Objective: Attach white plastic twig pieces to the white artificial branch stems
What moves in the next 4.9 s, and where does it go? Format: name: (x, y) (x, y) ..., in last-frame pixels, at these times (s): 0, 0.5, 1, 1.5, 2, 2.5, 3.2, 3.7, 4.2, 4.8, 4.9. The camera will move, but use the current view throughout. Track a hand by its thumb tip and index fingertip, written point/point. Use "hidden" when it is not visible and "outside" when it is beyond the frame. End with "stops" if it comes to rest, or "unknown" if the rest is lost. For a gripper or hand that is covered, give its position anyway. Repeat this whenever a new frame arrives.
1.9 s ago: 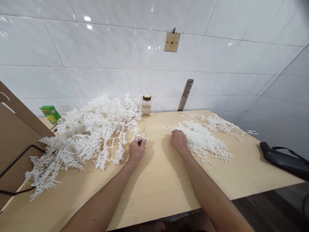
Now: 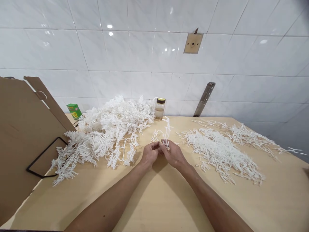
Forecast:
white plastic branch stem, nearly bare: (162, 132) (172, 131) (162, 141) (255, 129) hidden hidden hidden hidden hidden hidden hidden
white artificial branch with leafy twigs: (122, 153) (122, 153) (122, 153) (122, 153) (121, 153) (134, 156) (134, 151) (138, 145) (139, 145) (136, 147) (135, 146)
left hand: (165, 148)/(165, 144) (161, 149)/(163, 145) (145, 142)/(147, 140) (146, 144)/(149, 141) (154, 147)/(158, 144) (158, 155)/(163, 153) (155, 149)/(157, 147) (151, 143)/(155, 140) (155, 147)/(157, 147) (153, 147)/(155, 147) (151, 147)/(155, 147)
right hand: (161, 143)/(161, 144) (175, 137)/(173, 137) (174, 141)/(173, 143) (197, 128)/(195, 131) (165, 146)/(164, 144) (167, 146)/(165, 144) (163, 149)/(161, 148) (166, 144)/(165, 146) stops

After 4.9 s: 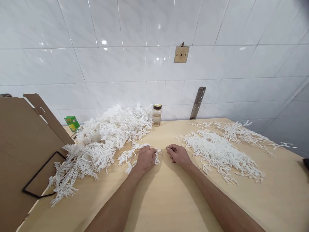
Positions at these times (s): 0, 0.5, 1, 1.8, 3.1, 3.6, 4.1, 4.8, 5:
left hand: (152, 154)/(156, 153) (153, 149)/(154, 148) (159, 150)/(154, 155) (155, 152)/(160, 148) (159, 152)/(156, 154) (160, 152)/(155, 152) stops
right hand: (167, 148)/(168, 152) (167, 148)/(168, 152) (167, 148)/(167, 151) (164, 151)/(164, 155) (163, 154)/(161, 155) (163, 152)/(163, 154) stops

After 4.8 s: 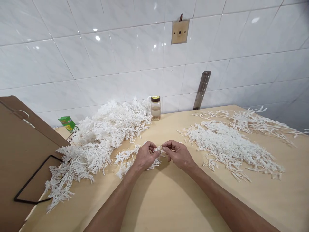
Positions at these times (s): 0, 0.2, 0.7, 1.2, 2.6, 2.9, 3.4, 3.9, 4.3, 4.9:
left hand: (160, 151)/(157, 150) (159, 152)/(155, 150) (157, 148)/(151, 147) (155, 149)/(161, 150) (156, 155)/(159, 157) (157, 151)/(159, 151) (158, 151)/(160, 150) (158, 152)/(160, 153) (158, 153)/(160, 153) (157, 153)/(159, 156)
right hand: (163, 148)/(163, 148) (162, 147)/(163, 149) (163, 149)/(163, 149) (164, 147)/(163, 148) (166, 150)/(165, 152) (179, 143)/(178, 143) (164, 148)/(162, 149) (162, 150)/(161, 152) (163, 150)/(161, 153) (171, 146)/(170, 149)

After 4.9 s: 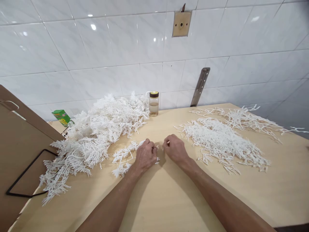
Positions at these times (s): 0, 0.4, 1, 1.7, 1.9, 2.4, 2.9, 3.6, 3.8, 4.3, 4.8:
left hand: (154, 148)/(156, 151) (152, 145)/(155, 145) (152, 145)/(155, 146) (155, 146)/(159, 146) (155, 145)/(158, 146) (156, 146)/(157, 149) (154, 145)/(156, 140) (152, 142)/(152, 137) (154, 143)/(153, 141) (154, 145)/(151, 146) (158, 144)/(154, 146)
right hand: (167, 141)/(166, 144) (175, 136)/(174, 136) (167, 140)/(165, 139) (161, 144)/(159, 145) (162, 144)/(161, 146) (171, 139)/(170, 141) (160, 143)/(159, 143) (159, 146)/(160, 148) stops

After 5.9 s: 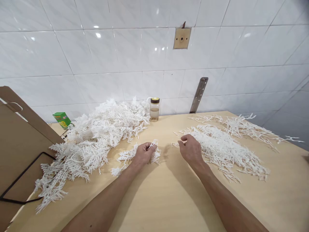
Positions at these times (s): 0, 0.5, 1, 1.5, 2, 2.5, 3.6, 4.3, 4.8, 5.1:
left hand: (157, 145)/(152, 152) (158, 145)/(153, 151) (158, 146)/(155, 151) (158, 146)/(155, 153) (160, 147)/(155, 154) (159, 145)/(157, 151) (156, 146)/(150, 151) (159, 152)/(160, 152) (159, 157)/(163, 152) (157, 153)/(159, 151)
right hand: (180, 141)/(180, 140) (158, 149)/(158, 152) (158, 149)/(160, 153) (158, 150)/(159, 154) (166, 149)/(167, 150) (178, 141)/(177, 140) (165, 145)/(166, 148) stops

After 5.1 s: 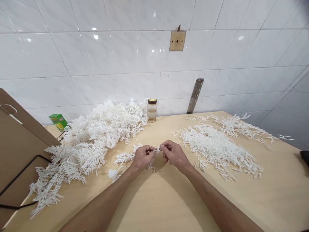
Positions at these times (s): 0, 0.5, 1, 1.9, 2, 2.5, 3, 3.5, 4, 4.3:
left hand: (154, 154)/(157, 151) (157, 156)/(159, 151) (154, 148)/(155, 153) (155, 152)/(154, 153) (154, 151)/(154, 152) (154, 152)/(155, 153) (155, 155)/(153, 160) (155, 150)/(153, 155) stops
right hand: (161, 146)/(162, 149) (162, 154)/(159, 150) (158, 151)/(158, 150) (157, 151)/(158, 150) (157, 152)/(158, 152) (159, 151)/(160, 156) (160, 154)/(159, 156) (183, 142)/(182, 140) (158, 151)/(158, 155) (159, 152)/(157, 154)

